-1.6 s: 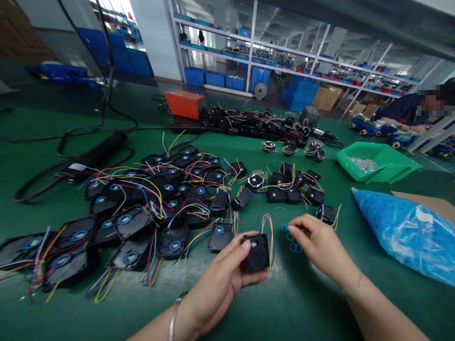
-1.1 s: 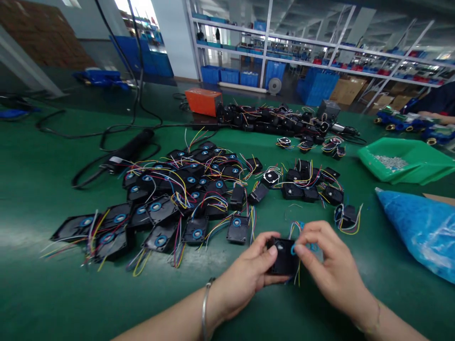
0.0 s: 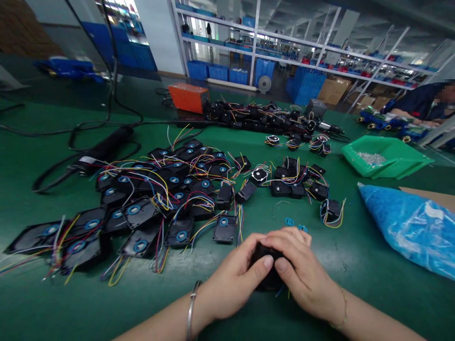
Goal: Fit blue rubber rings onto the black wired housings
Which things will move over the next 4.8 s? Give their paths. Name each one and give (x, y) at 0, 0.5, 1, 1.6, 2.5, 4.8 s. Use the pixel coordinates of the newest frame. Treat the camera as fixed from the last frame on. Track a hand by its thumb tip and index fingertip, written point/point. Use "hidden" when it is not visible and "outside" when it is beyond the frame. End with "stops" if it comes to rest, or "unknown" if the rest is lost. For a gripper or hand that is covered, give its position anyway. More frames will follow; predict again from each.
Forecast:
black wired housing: (267, 266) (220, 218) (210, 215) (206, 215) (206, 215) hidden
black wired housing: (330, 210) (327, 210) (334, 228) (258, 255) (262, 262) hidden
left hand: (272, 259)/(277, 247) (222, 210)/(225, 203) (220, 219)/(214, 197) (271, 258)/(268, 241) (275, 278)/(272, 250) unknown
right hand: (275, 263)/(262, 248) (321, 216)/(321, 193) (325, 225)/(324, 210) (277, 275)/(275, 266) (280, 262)/(272, 255) (368, 195)/(357, 200)

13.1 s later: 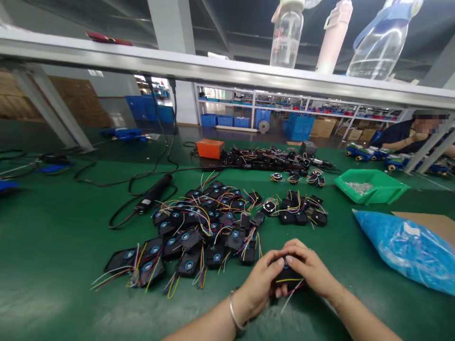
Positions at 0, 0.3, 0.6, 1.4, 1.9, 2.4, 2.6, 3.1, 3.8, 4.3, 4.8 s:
black wired housing: (286, 272) (286, 264) (286, 267) (272, 277) (240, 288) (235, 287) (225, 213) hidden hidden hidden hidden
black wired housing: (287, 218) (287, 218) (287, 218) (287, 218) (288, 215) (297, 307) (298, 305) (284, 266) (283, 267) (287, 280) (291, 283)
black wired housing: hidden hidden hidden hidden hidden hidden hidden (325, 213) (327, 234) (344, 245) (344, 245)
blue rubber ring: (286, 264) (285, 258) (287, 258) (261, 272) (243, 282) (234, 291) hidden hidden hidden hidden hidden
blue rubber ring: hidden hidden hidden hidden hidden hidden hidden hidden hidden (309, 256) (312, 265)
left hand: (285, 261)/(289, 259) (285, 256)/(288, 256) (286, 256)/(288, 258) (281, 275)/(278, 274) (240, 268)/(242, 262) (243, 289)/(245, 270) (240, 222)/(238, 211) (292, 266)/(282, 246) (282, 272)/(285, 252) (290, 285)/(290, 262) (294, 292)/(294, 266)
right hand: (288, 260)/(279, 259) (287, 253)/(279, 254) (289, 258)/(281, 254) (291, 230)/(284, 218) (289, 221)/(287, 208) (297, 313)/(286, 278) (300, 316)/(293, 277) (294, 287)/(292, 246) (328, 240)/(333, 225) (316, 258)/(314, 260) (318, 268)/(316, 268)

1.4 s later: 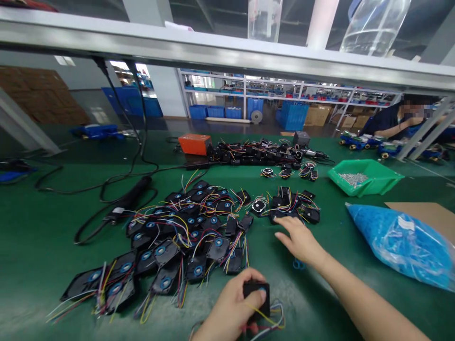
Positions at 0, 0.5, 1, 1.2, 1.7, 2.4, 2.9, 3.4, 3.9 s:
black wired housing: (257, 298) (220, 314) (214, 316) (202, 225) hidden hidden hidden hidden hidden
black wired housing: (278, 216) (277, 218) (286, 325) (287, 321) (271, 281) (271, 282) (275, 296) (280, 299) (280, 301)
black wired housing: hidden hidden hidden hidden (317, 219) (319, 239) (336, 252) stops
blue rubber ring: (246, 292) (225, 306) (212, 320) hidden hidden hidden hidden hidden hidden
blue rubber ring: hidden hidden hidden hidden hidden hidden (300, 262) (302, 279) (278, 290)
left hand: (267, 296)/(265, 291) (220, 290)/(224, 280) (223, 316)/(225, 292) (221, 234)/(218, 221) (278, 285)/(270, 257) (269, 291)/(273, 264) (278, 306)/(278, 275) (281, 313)/(283, 279) (283, 299)/(285, 283)
right hand: (281, 237)/(273, 223) (278, 226)/(276, 211) (287, 332)/(274, 293) (290, 334)/(282, 290) (282, 306)/(280, 258) (320, 244)/(325, 227) (307, 264)/(305, 266) (309, 283)/(306, 282) (286, 294)/(284, 297)

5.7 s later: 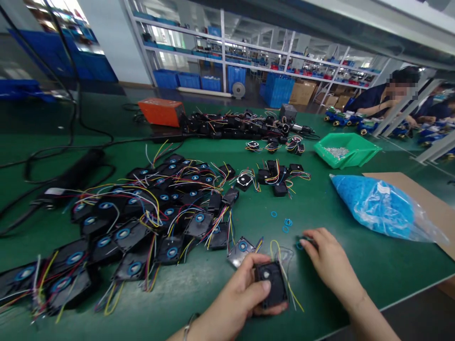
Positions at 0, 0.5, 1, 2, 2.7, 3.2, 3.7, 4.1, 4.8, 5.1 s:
black wired housing: (271, 284) (270, 286) (267, 279) (274, 286) (237, 200) stops
black wired housing: (280, 189) (280, 189) (280, 189) (280, 189) (280, 189) (296, 201) (259, 266) (260, 269) (258, 270) (264, 269)
blue rubber ring: (299, 244) (272, 277) (270, 275) (269, 276) (242, 197) stops
blue rubber ring: hidden hidden hidden hidden (286, 222) (286, 222) (286, 222) (291, 220) (257, 267) (259, 267)
left hand: (270, 282)/(268, 263) (275, 286)/(275, 263) (274, 286)/(273, 260) (266, 278)/(257, 251) (279, 310)/(282, 290) (260, 261)/(262, 246) (266, 275)/(262, 251) (267, 279)/(263, 253) (268, 291)/(270, 253) (266, 280)/(271, 253)
right hand: (305, 242)/(303, 238) (284, 274)/(282, 281) (277, 276)/(276, 278) (276, 285)/(268, 274) (287, 198)/(286, 190) (290, 208)/(297, 198) (290, 222)/(287, 218) (294, 217)/(293, 219) (264, 265)/(260, 267) (264, 264)/(262, 256)

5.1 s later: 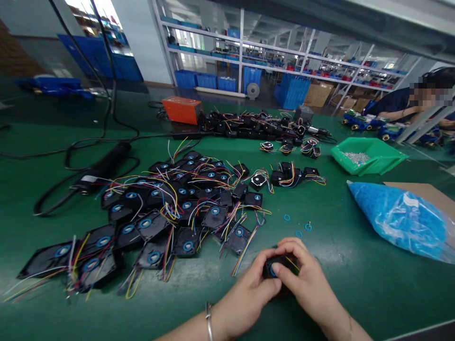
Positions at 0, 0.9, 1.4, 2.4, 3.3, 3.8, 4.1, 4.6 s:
black wired housing: (279, 271) (272, 280) (262, 262) (236, 231) stops
black wired housing: hidden hidden hidden (286, 267) (283, 274) (281, 280) (278, 284) (271, 227)
blue rubber ring: (274, 269) (267, 264) (262, 261) hidden hidden hidden hidden hidden
left hand: (281, 283)/(285, 255) (279, 270)/(283, 265) (267, 264)/(266, 241) (257, 248)/(283, 247) (269, 261)/(281, 255) (276, 276)/(286, 258) (291, 314)/(291, 266) (262, 257)/(257, 236)
right hand: (278, 266)/(276, 258) (308, 224)/(306, 225) (297, 186)/(296, 187) (280, 281)/(275, 284) (301, 278)/(297, 284) (294, 283)/(296, 260) (290, 290)/(288, 264) (280, 217)/(279, 214)

